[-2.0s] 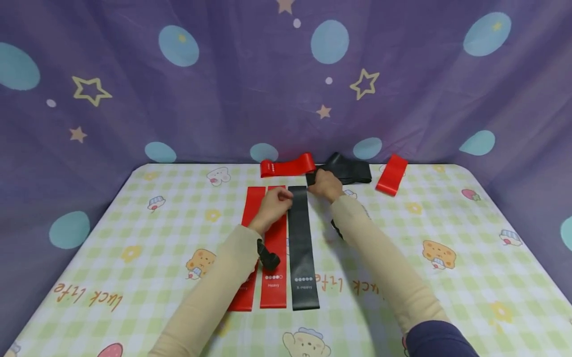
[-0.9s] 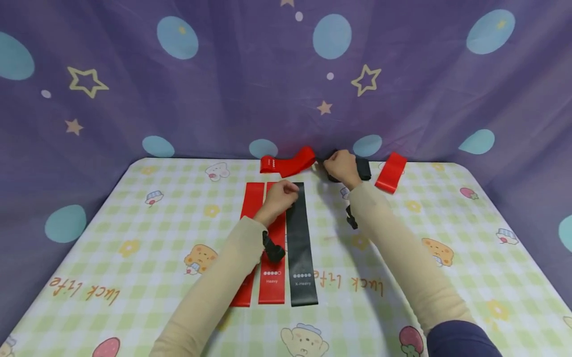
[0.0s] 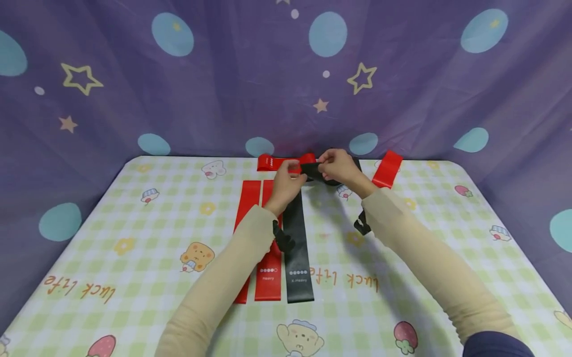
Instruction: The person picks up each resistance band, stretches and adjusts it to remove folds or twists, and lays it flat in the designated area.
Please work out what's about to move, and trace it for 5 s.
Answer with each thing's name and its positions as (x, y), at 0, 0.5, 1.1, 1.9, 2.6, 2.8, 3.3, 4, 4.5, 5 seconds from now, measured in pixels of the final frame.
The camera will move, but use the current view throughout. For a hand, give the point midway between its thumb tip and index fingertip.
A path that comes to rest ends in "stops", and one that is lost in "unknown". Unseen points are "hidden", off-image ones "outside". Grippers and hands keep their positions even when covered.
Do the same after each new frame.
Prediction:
black resistance band: (316, 173) (313, 171) (317, 162) (315, 154) (303, 152) (300, 152) (298, 151) (293, 149) (294, 165) (297, 168)
left hand: (296, 168) (301, 161) (304, 145) (290, 134) (263, 124) (257, 125) (250, 126) (240, 128) (239, 134) (242, 136)
right hand: (312, 166) (307, 167) (313, 176) (318, 169) (322, 168) (320, 169) (319, 161) (321, 163) (325, 183) (335, 192)

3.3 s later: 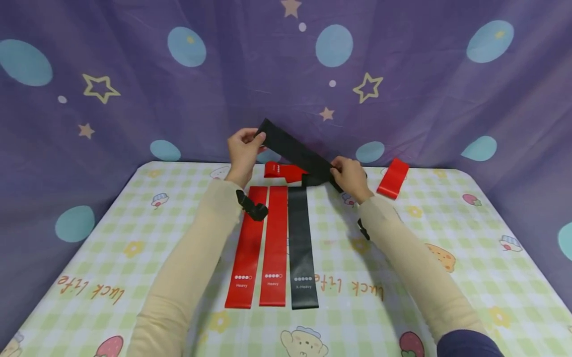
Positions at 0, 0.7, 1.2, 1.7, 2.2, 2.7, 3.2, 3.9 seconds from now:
black resistance band: (304, 158) (299, 156) (301, 171) (303, 174) (301, 176) (306, 183) (313, 188) (317, 207)
left hand: (258, 133) (249, 135) (247, 140) (250, 142) (244, 145) (245, 158) (251, 186) (258, 214)
right hand: (325, 167) (327, 169) (331, 189) (340, 198) (347, 200) (357, 196) (364, 183) (365, 180)

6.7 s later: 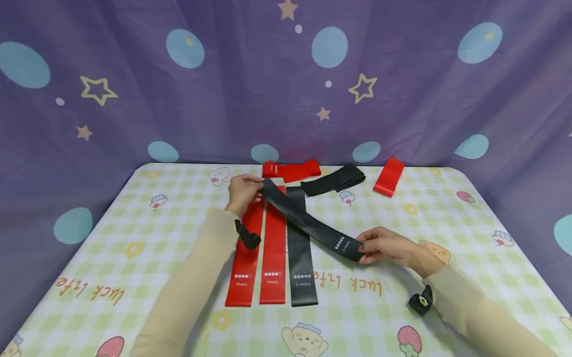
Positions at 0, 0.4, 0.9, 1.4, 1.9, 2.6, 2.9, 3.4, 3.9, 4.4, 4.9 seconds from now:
black resistance band: (310, 224) (314, 225) (319, 224) (330, 223) (326, 230) (319, 237) stops
left hand: (256, 182) (271, 177) (290, 175) (306, 174) (309, 177) (302, 183) (302, 183) (306, 182) (303, 184) (309, 183) (313, 188)
right hand: (350, 248) (346, 262) (339, 265) (340, 264) (337, 278) (326, 293) (321, 296) (327, 296) (333, 290) (338, 255) (331, 214)

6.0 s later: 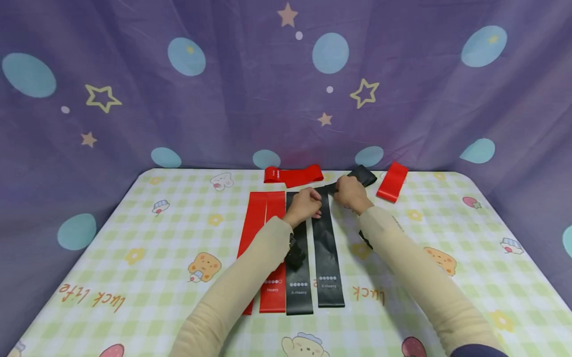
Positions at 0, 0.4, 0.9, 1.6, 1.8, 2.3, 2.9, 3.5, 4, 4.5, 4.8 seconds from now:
black resistance band: (355, 178) (343, 184) (346, 179) (340, 185) (341, 184) (344, 179) (356, 187) (363, 193) (366, 200) (360, 202) (352, 198)
left hand: (314, 201) (314, 203) (321, 198) (328, 184) (333, 184) (340, 186) (346, 200) (354, 208) (352, 225) (330, 238) (313, 235)
right hand: (334, 197) (343, 180) (345, 170) (334, 178) (334, 172) (343, 155) (361, 143) (372, 137) (384, 138) (389, 143) (388, 148)

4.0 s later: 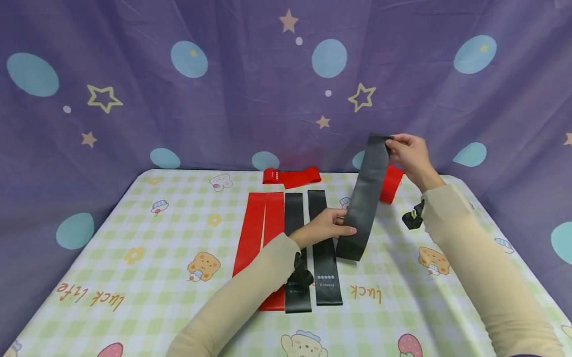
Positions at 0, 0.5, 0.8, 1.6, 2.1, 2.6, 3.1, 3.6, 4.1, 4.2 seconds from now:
black resistance band: (364, 200) (357, 202) (350, 198) (342, 189) (344, 187) (344, 188) (346, 193) (344, 202) (347, 210) (349, 210)
left hand: (349, 224) (328, 237) (312, 234) (287, 213) (281, 209) (281, 205) (280, 206) (284, 215) (296, 238) (300, 242)
right hand: (380, 141) (385, 145) (384, 150) (388, 162) (381, 167) (381, 170) (382, 172) (384, 171) (378, 169) (376, 168)

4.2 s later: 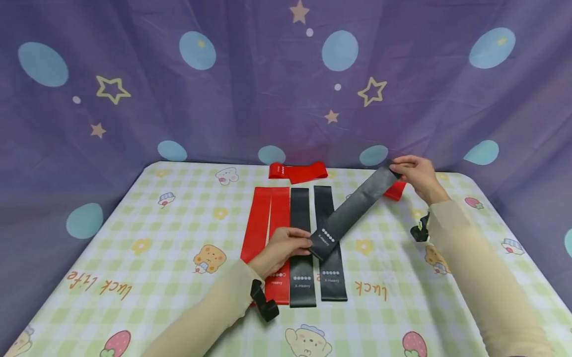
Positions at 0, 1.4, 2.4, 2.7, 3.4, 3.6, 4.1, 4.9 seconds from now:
black resistance band: (357, 207) (354, 234) (352, 241) stops
left hand: (306, 238) (353, 284) (350, 282) (351, 280) (312, 232) (298, 216) (283, 183) (283, 172)
right hand: (384, 164) (342, 177) (337, 185) (338, 184) (330, 180) (326, 179) (319, 175) (316, 176)

